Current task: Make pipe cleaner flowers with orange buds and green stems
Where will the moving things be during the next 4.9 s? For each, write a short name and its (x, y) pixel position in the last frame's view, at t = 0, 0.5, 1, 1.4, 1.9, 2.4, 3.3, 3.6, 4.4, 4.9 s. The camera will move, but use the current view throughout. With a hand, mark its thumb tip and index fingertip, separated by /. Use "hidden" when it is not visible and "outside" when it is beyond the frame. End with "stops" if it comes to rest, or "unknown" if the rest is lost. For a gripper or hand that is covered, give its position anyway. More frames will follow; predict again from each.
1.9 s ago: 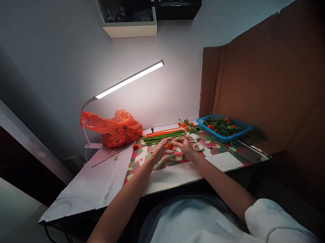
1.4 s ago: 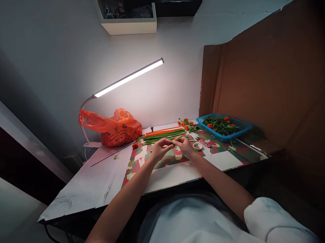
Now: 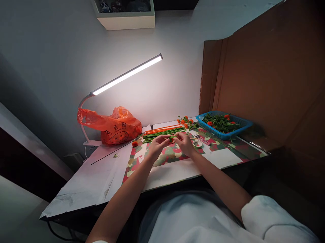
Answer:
left hand: (170, 140)/(170, 137) (171, 142)/(170, 141) (172, 140)/(170, 140) (170, 139)/(168, 141) (170, 142)/(168, 143) (171, 143)/(169, 146) (170, 140)/(169, 141) (172, 142)/(170, 143) (172, 143)/(170, 144) (171, 140)/(168, 141)
right hand: (174, 138)/(173, 140) (171, 141)/(174, 143) (171, 139)/(174, 143) (172, 140)/(176, 145) (171, 147)/(172, 151) (171, 146)/(173, 151) (173, 142)/(177, 147) (174, 142)/(179, 146) (172, 144)/(177, 147) (172, 142)/(176, 146)

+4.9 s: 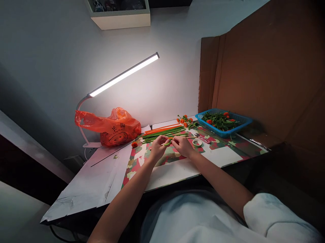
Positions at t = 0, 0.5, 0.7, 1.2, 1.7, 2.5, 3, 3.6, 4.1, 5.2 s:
right hand: (172, 141)/(176, 145) (172, 141)/(176, 146) (173, 138)/(175, 143) (175, 137)/(177, 142) (173, 140)/(177, 144) (172, 142)/(177, 145) (169, 142)/(174, 148) (172, 139)/(176, 145) (173, 136)/(172, 138) (173, 137)/(174, 137)

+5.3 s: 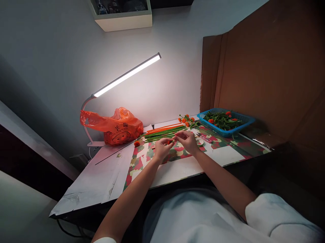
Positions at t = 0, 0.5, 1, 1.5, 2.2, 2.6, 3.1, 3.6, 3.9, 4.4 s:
orange pipe cleaner flower with green stem: (174, 139) (170, 146) (173, 141) (172, 138) stops
left hand: (175, 142)/(174, 141) (175, 148)/(175, 149) (174, 140)/(173, 142) (171, 139)/(169, 138) (175, 140)/(174, 143) (173, 142)/(172, 144) stops
right hand: (174, 137)/(175, 136) (170, 146)/(170, 147) (177, 134)/(178, 133) (173, 140)/(174, 139) (175, 138)/(175, 141) (176, 138)/(176, 141) (174, 138)/(175, 141) (174, 139)/(176, 144) (175, 140)/(179, 144) (175, 139)/(179, 143)

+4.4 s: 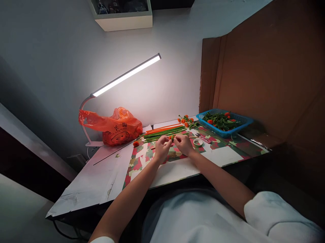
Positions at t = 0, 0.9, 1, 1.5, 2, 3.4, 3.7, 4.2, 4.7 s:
orange pipe cleaner flower with green stem: (172, 138) (170, 142) (170, 145) (172, 143) (171, 140) (170, 144) (168, 146) (167, 144) (169, 148)
roll of green floral tape: (198, 142) (198, 142) (198, 142) (198, 142) (198, 142) (198, 142) (198, 142) (197, 142) (178, 147)
left hand: (172, 140)/(170, 143) (169, 137)/(169, 139) (173, 144)/(172, 145) (174, 141)/(172, 143) (171, 139)/(168, 140) (169, 145)/(165, 151) (166, 144)/(162, 151) (168, 143)/(166, 148) (176, 150)/(174, 148)
right hand: (175, 139)/(178, 144) (174, 143)/(178, 146) (174, 145)/(177, 149) (175, 142)/(177, 146) (172, 144)/(174, 146) (174, 140)/(176, 143) (178, 137)/(178, 139) (199, 149)/(203, 147) (178, 151)/(183, 151)

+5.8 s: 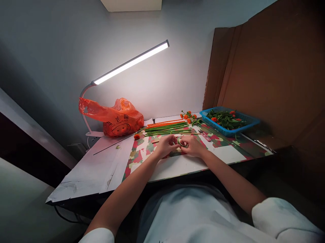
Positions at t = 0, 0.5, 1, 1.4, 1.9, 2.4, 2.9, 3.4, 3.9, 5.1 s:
left hand: (180, 145)/(176, 144) (180, 146)/(177, 142) (177, 143)/(176, 144) (170, 137)/(168, 137) (172, 150)/(171, 147) (179, 147)/(175, 148) (175, 149)/(171, 152) (178, 148)/(176, 151) (177, 148)/(174, 152) (179, 140)/(179, 145)
right hand: (182, 147)/(185, 147) (182, 147)/(184, 149) (180, 145)/(187, 148) (181, 143)/(188, 146) (184, 144)/(190, 147) (182, 145)/(185, 149) (184, 145)/(188, 149) (182, 146)/(186, 150) (181, 146)/(186, 150) (181, 135)/(185, 140)

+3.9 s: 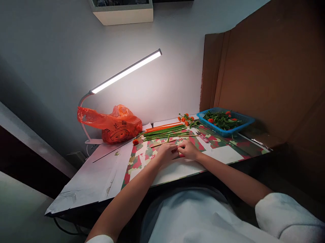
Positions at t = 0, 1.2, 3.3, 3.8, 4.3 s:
roll of green floral tape: (179, 149) (180, 145) (188, 143) stops
left hand: (175, 151)/(173, 155) (177, 143)/(177, 148) (160, 135)/(166, 134) (160, 134)/(165, 133) (158, 135)/(164, 129)
right hand: (179, 149)/(184, 152) (179, 138)/(183, 143) unknown

